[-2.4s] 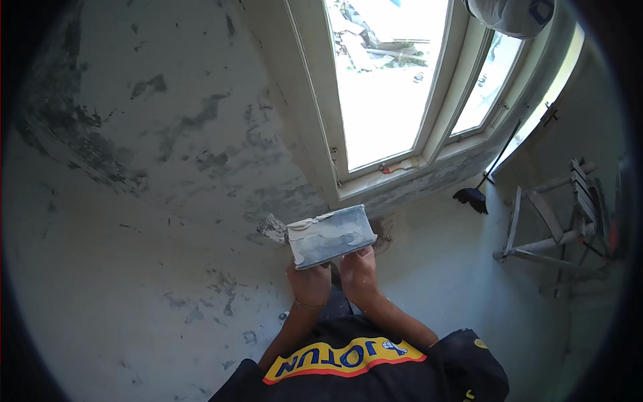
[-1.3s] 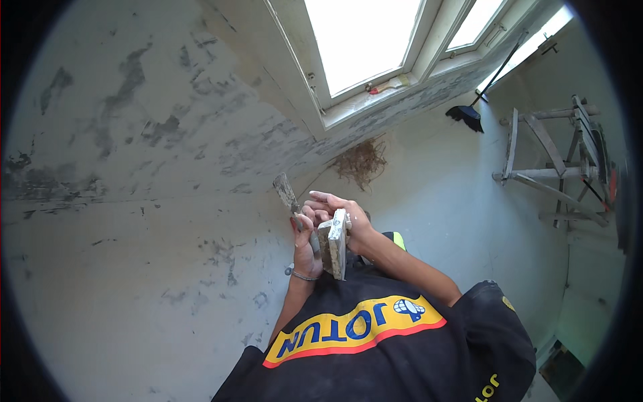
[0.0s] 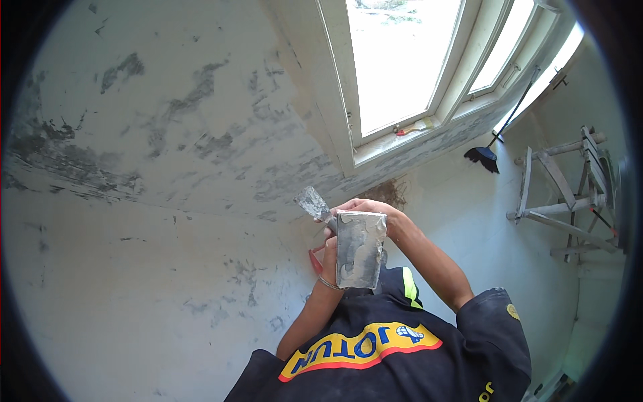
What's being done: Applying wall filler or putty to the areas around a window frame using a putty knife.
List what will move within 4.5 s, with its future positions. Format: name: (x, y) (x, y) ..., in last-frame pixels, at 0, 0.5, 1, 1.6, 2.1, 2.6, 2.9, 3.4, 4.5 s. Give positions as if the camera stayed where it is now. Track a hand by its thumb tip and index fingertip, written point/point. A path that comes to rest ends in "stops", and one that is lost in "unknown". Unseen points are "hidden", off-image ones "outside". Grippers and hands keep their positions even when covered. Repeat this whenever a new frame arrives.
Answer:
rectangular plastering trowel: (360, 249) (299, 220) (300, 214) (301, 232) (285, 231) (316, 228) (323, 239) (311, 245) (315, 227)
small putty knife: (318, 209) (362, 214) (346, 244) (312, 243) (346, 229) (326, 217) (316, 194) (345, 223) (344, 216)
left hand: (338, 231)/(355, 226) (275, 220)/(287, 197) (272, 220)/(278, 196) (291, 244)/(288, 214) (267, 243)/(279, 221) (280, 219)/(308, 220) (286, 238)/(301, 210) (282, 231)/(303, 215) (275, 243)/(292, 218)
right hand: (338, 209)/(327, 220) (378, 238)/(372, 220) (370, 257)/(353, 236) (341, 254)/(319, 234) (370, 242)/(353, 221) (351, 233)/(333, 209) (344, 211)/(321, 181) (356, 215)/(354, 236) (370, 230)/(350, 212)

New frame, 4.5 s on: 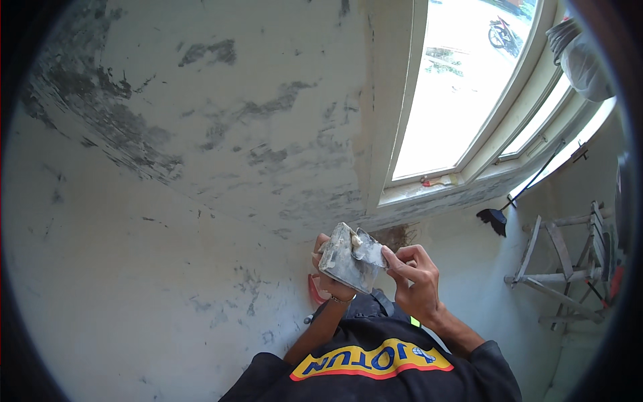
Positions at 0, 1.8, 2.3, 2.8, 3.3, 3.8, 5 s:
rectangular plastering trowel: (349, 259) (356, 258) (345, 265) (341, 270) (346, 269) (343, 282) (333, 277)
small putty knife: (377, 254) (371, 260) (392, 267) (417, 243) (402, 263) (385, 273) (408, 248)
left hand: (307, 265)/(330, 246) (332, 251)/(350, 251) (322, 246)/(347, 237) (323, 250)/(352, 249) (322, 252)/(358, 243) (324, 261)/(348, 256) (310, 262)/(342, 255)
right hand: (395, 271)/(385, 252) (389, 277)/(382, 255) (410, 269)/(398, 279) (420, 258)/(410, 250) (413, 272)/(405, 264) (397, 269)/(389, 281) (406, 261)/(406, 246)

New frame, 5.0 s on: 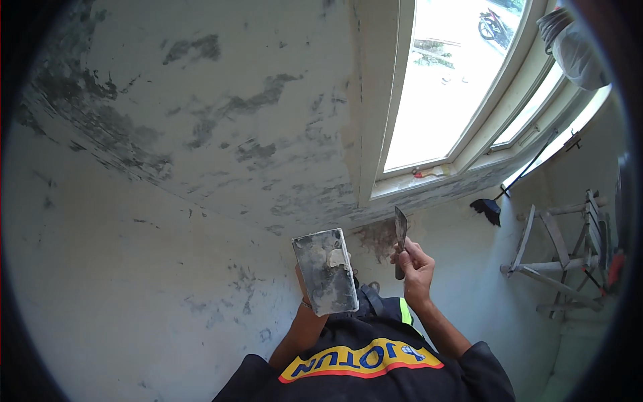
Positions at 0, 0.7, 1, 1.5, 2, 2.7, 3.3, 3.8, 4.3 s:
rectangular plastering trowel: (325, 271) (349, 286) (356, 295) (366, 297) (364, 299) (369, 301) (369, 300) (368, 299) (360, 290)
small putty knife: (401, 239) (382, 233) (396, 247) (406, 251) (402, 256) (405, 256) (407, 252) (405, 251) (389, 236)
left hand: (302, 257)/(334, 248) (339, 249)/(364, 263) (346, 259)/(364, 271) (360, 273)/(378, 272) (354, 281)/(378, 272) (357, 273)/(381, 272) (357, 280)/(382, 272) (357, 274)/(382, 268) (345, 260)/(369, 258)
right hand: (399, 252)/(398, 237) (382, 255)/(373, 222) (467, 184)/(437, 157) (455, 169)/(422, 148) (423, 176)/(393, 171) (446, 179)/(417, 154) (437, 176)/(403, 161) (426, 184)/(388, 171) (432, 189)/(399, 175)

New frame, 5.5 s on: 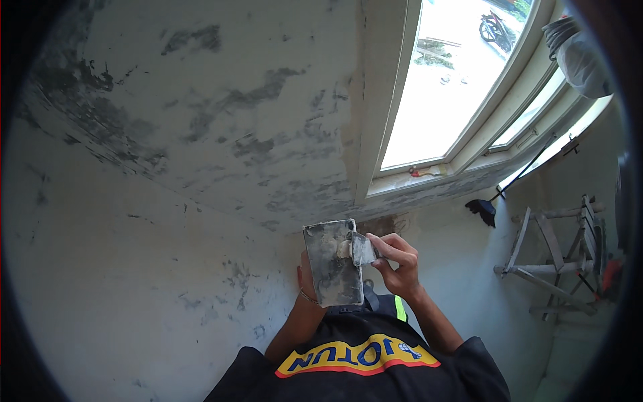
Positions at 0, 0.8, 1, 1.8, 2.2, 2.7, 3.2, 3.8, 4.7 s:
rectangular plastering trowel: (334, 263) (330, 250) (340, 256) (341, 263) (342, 259) (353, 271) (358, 261) (336, 267) (341, 267)
small putty knife: (371, 252) (376, 259) (373, 254) (389, 251) (408, 231) (372, 218) (349, 206) (373, 250) (383, 233)
left hand: (307, 240)/(337, 235) (296, 245)/(317, 225) (302, 248)/(323, 233) (310, 243)/(344, 235) (312, 242)/(350, 228) (328, 244)/(359, 236) (322, 243)/(355, 231) (307, 248)/(336, 239) (311, 248)/(351, 225)
right hand: (375, 262)/(372, 236) (387, 276)/(392, 254) (381, 268)/(385, 246) (397, 245)/(397, 264) (420, 231)/(399, 244) (381, 239)/(389, 217) (369, 246)/(376, 216) (383, 256)/(374, 246) (392, 253)/(387, 229)

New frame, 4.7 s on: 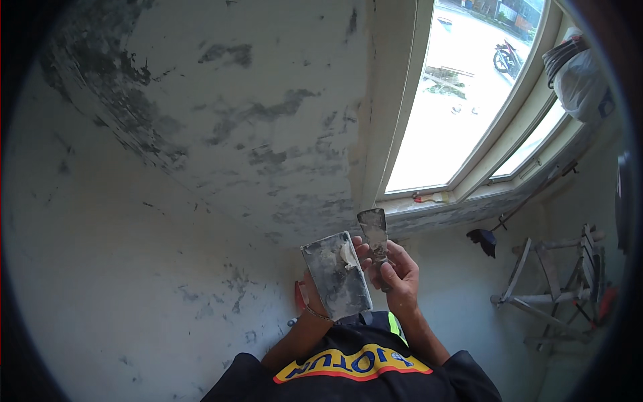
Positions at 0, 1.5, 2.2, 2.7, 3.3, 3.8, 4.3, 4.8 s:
rectangular plastering trowel: (337, 274) (356, 239) hidden hidden hidden hidden hidden hidden
small putty knife: (378, 246) (319, 188) (320, 215) (327, 214) (328, 200) (343, 202) (331, 204) (343, 199)
left hand: (310, 253)/(349, 237) (334, 233)/(349, 218) (334, 221)/(331, 214) (340, 224)/(344, 234) (338, 211)/(343, 215) (353, 222)/(359, 222) (342, 218)/(344, 222) (346, 215)/(351, 224)
right hand: (385, 265)/(382, 243) (377, 260)/(366, 242) unknown

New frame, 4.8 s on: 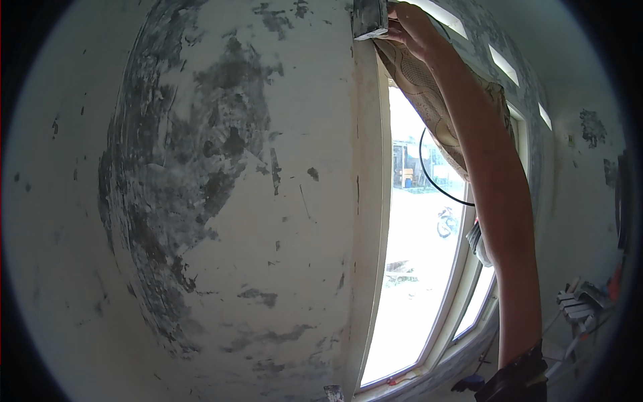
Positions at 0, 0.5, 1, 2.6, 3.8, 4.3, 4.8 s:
rectangular plastering trowel: (370, 17) (353, 27) (344, 84) (374, 87) (346, 238) (349, 80) (345, 290)
small putty knife: (334, 394) (331, 398) outside outside outside outside outside
right hand: (385, 9)/(375, 12) (362, 17)/(357, 14) (361, 85)/(356, 73) (385, 86)/(375, 78) (361, 222)/(352, 210) (362, 73)/(356, 66) (359, 294)/(348, 284)

